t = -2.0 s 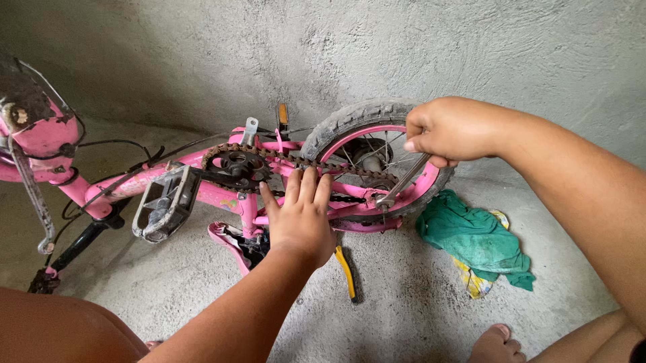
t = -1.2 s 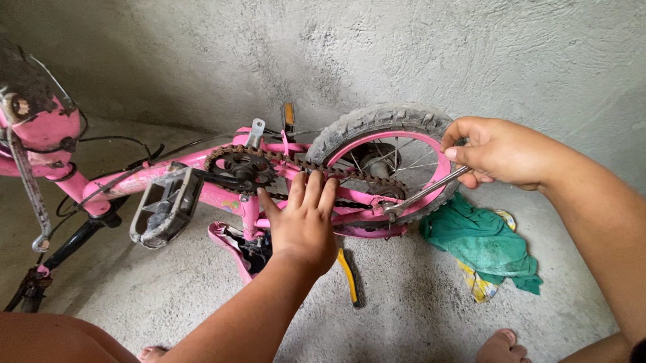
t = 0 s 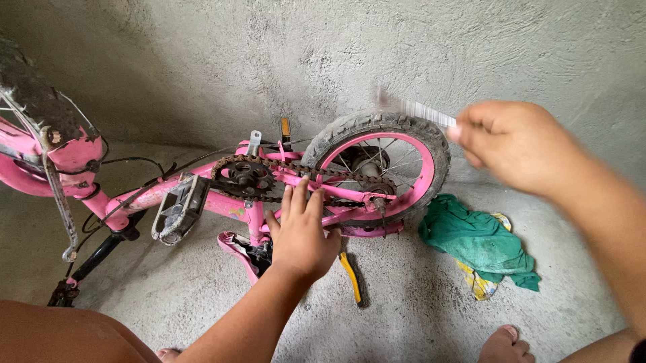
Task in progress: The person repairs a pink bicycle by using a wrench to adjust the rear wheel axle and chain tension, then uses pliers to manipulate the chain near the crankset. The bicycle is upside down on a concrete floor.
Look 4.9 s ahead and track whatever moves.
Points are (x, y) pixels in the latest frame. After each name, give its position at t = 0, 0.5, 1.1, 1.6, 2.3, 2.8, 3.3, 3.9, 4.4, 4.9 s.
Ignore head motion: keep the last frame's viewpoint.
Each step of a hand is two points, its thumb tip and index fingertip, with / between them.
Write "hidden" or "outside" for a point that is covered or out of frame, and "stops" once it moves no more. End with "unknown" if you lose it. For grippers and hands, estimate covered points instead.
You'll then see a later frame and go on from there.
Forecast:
silver wrench: (424, 113) (389, 177) (395, 200) (400, 201) (409, 197) (389, 192) (383, 169) (441, 134) (457, 159) (436, 124)
black bicycle pedal: (181, 209) (181, 209) (181, 209) (181, 209) (181, 209) (181, 209) (181, 209) (186, 205) (208, 189) (179, 220)
left hand: (335, 234)/(318, 190) (323, 220)/(301, 190) (324, 189)/(303, 176) (331, 177)/(313, 162) (315, 173)/(312, 179) (302, 184)/(296, 169) (287, 187)/(284, 197) (171, 180)/(207, 180) (198, 171)/(227, 171) (178, 200)/(200, 204)
right hand: (448, 134)/(464, 150) (396, 213)/(400, 222) (394, 232)/(397, 239) (403, 235)/(411, 246) (410, 231)/(421, 241) (393, 226)/(397, 236) (389, 199)/(396, 216) (448, 156)/(452, 136) (460, 176)/(464, 165) (442, 149)/(440, 139)

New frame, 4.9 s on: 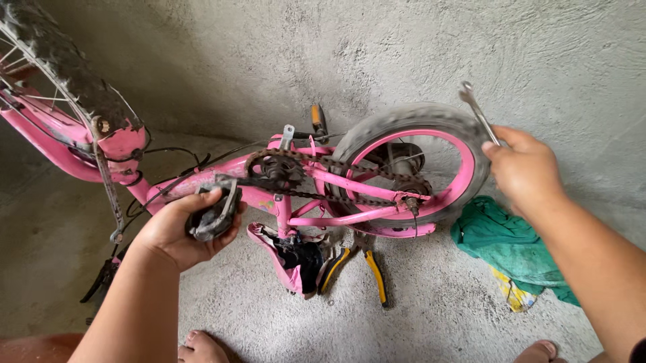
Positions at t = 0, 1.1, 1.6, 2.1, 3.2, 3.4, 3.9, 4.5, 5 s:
silver wrench: (482, 119) (507, 146) (463, 114) (466, 134) (486, 92) (484, 93) (490, 98) (482, 97) (490, 100)
black bicycle pedal: (215, 209) (219, 203) (232, 186) (237, 182) (315, 195) (309, 193) (269, 242) (303, 237) (316, 210)
left hand: (215, 189)/(235, 194) (216, 184)/(236, 183) (222, 171)/(245, 166) (230, 160)/(257, 163) (329, 181)/(329, 190) (324, 178)/(324, 188) (285, 231)/(279, 236) (321, 227)/(318, 219) (326, 197)/(323, 205)
right hand: (488, 147)/(485, 136) (505, 169)/(502, 161) (485, 135)/(475, 129) (499, 144)/(488, 154) (519, 112)/(504, 121) (516, 113)/(500, 122) (522, 120)/(503, 129) (515, 119)/(499, 127) (516, 120)/(500, 129)

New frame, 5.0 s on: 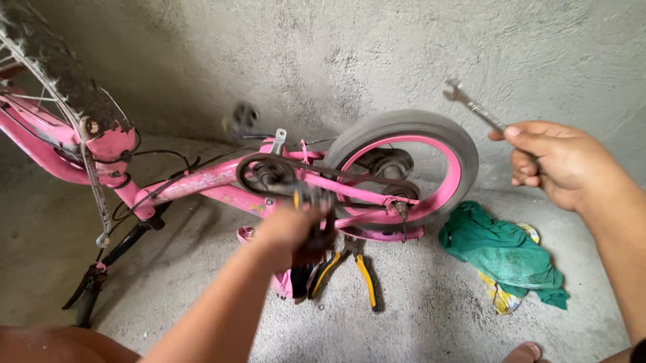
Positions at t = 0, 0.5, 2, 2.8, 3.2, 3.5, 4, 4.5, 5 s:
silver wrench: (482, 113) (443, 232) (451, 206) (454, 206) (455, 206) (457, 202) (462, 184) (433, 178) (433, 181)
black bicycle pedal: (314, 217) (309, 206) (258, 240) (274, 246) (274, 247) (274, 246) (274, 245) (290, 246) (303, 244)
left hand: (324, 205)/(321, 212) (322, 204)/(318, 214) (268, 234)/(263, 239) (285, 236)/(279, 236) (285, 237)/(280, 238) (285, 237)/(280, 239) (286, 235)/(281, 238) (301, 236)/(296, 237) (314, 235)/(307, 236)
right hand: (508, 132)/(492, 140) (478, 234)/(471, 231) (487, 209)/(482, 218) (490, 212)/(488, 217) (488, 211)/(486, 215) (487, 209)/(484, 210) (500, 196)/(494, 201) (455, 189)/(455, 190) (464, 189)/(458, 195)

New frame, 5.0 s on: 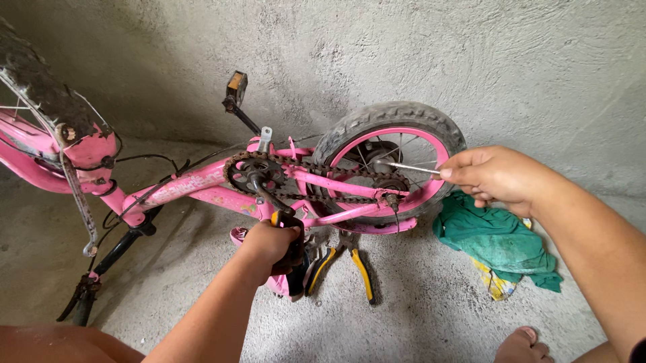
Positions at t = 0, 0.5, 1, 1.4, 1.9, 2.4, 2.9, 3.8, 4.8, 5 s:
silver wrench: (414, 168) (417, 173) (413, 174) (416, 175) (421, 168) (425, 166) (427, 167) (420, 168) (411, 161) (415, 164)
black bicycle pedal: (289, 240) (238, 244) (280, 242) (273, 245) (248, 243) (290, 237) (213, 237) (245, 244) (291, 224) (242, 240)
left hand: (299, 230)/(293, 232) (249, 231)/(246, 241) (295, 228)/(293, 235) (286, 230)/(284, 238) (263, 232)/(261, 241) (301, 223)/(299, 232) (229, 225)/(222, 232) (267, 235)/(263, 240) (307, 222)/(286, 209) (257, 235)/(252, 242)
right hand: (444, 174)/(439, 181) (450, 178)/(443, 185) (444, 178)/(443, 188) (447, 178)/(444, 187) (456, 171)/(451, 180) (459, 171)/(458, 181) (461, 168)/(451, 180) (456, 170)/(456, 181) (449, 160)/(443, 172) (453, 165)/(448, 177)

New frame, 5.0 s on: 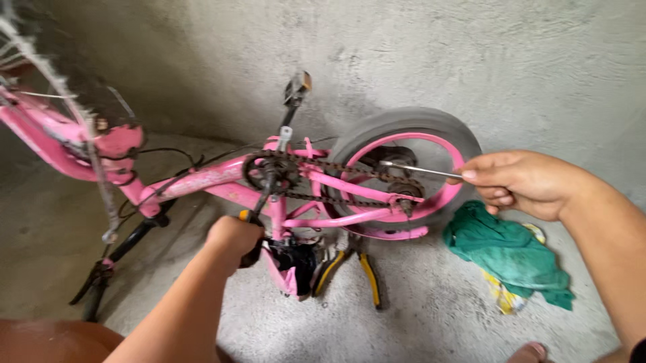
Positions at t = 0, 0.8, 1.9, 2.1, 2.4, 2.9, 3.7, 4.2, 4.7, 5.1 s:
silver wrench: (426, 170) (432, 176) (453, 157) (446, 160) (404, 158) (345, 159) (309, 152) (320, 142) stops
black bicycle pedal: (249, 238) (272, 245) (280, 242) (299, 235) stops
left hand: (262, 233)/(255, 240) (283, 232)/(280, 234) (292, 226)/(287, 229) (288, 218)/(248, 207) (283, 189)/(236, 188) (243, 161)/(238, 152) (238, 165)/(241, 160) (233, 166)/(239, 162) (229, 165)/(236, 163) (234, 163)/(237, 157)
right hand: (464, 173)/(458, 185) (465, 180)/(473, 191) (487, 169)/(482, 174) (483, 170)/(476, 175) (433, 178)/(423, 175) (375, 179)/(367, 165) (343, 186)/(326, 156) (389, 133)/(399, 87) (415, 146)/(427, 116) (429, 131)/(435, 119)

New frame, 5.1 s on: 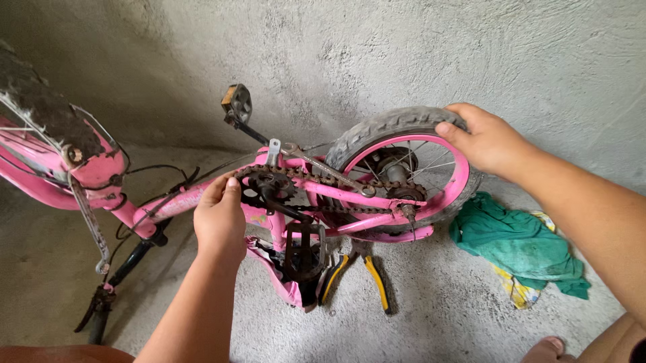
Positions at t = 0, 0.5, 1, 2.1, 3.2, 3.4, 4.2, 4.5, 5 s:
left hand: (234, 179)/(237, 171) (382, 134)/(353, 99) (389, 134)/(368, 130) (379, 134)/(361, 126) (378, 136)/(358, 126) (380, 138)/(360, 125) (406, 133)/(388, 109) (396, 131)/(379, 115) (389, 129)/(371, 120)
right hand: (437, 130)/(444, 115) (434, 132)/(434, 110) (431, 130)/(443, 114) (424, 128)/(438, 110) (422, 129)/(435, 110) (424, 132)/(436, 110) (428, 134)/(443, 104) (422, 130)/(436, 105) (412, 126)/(423, 106)

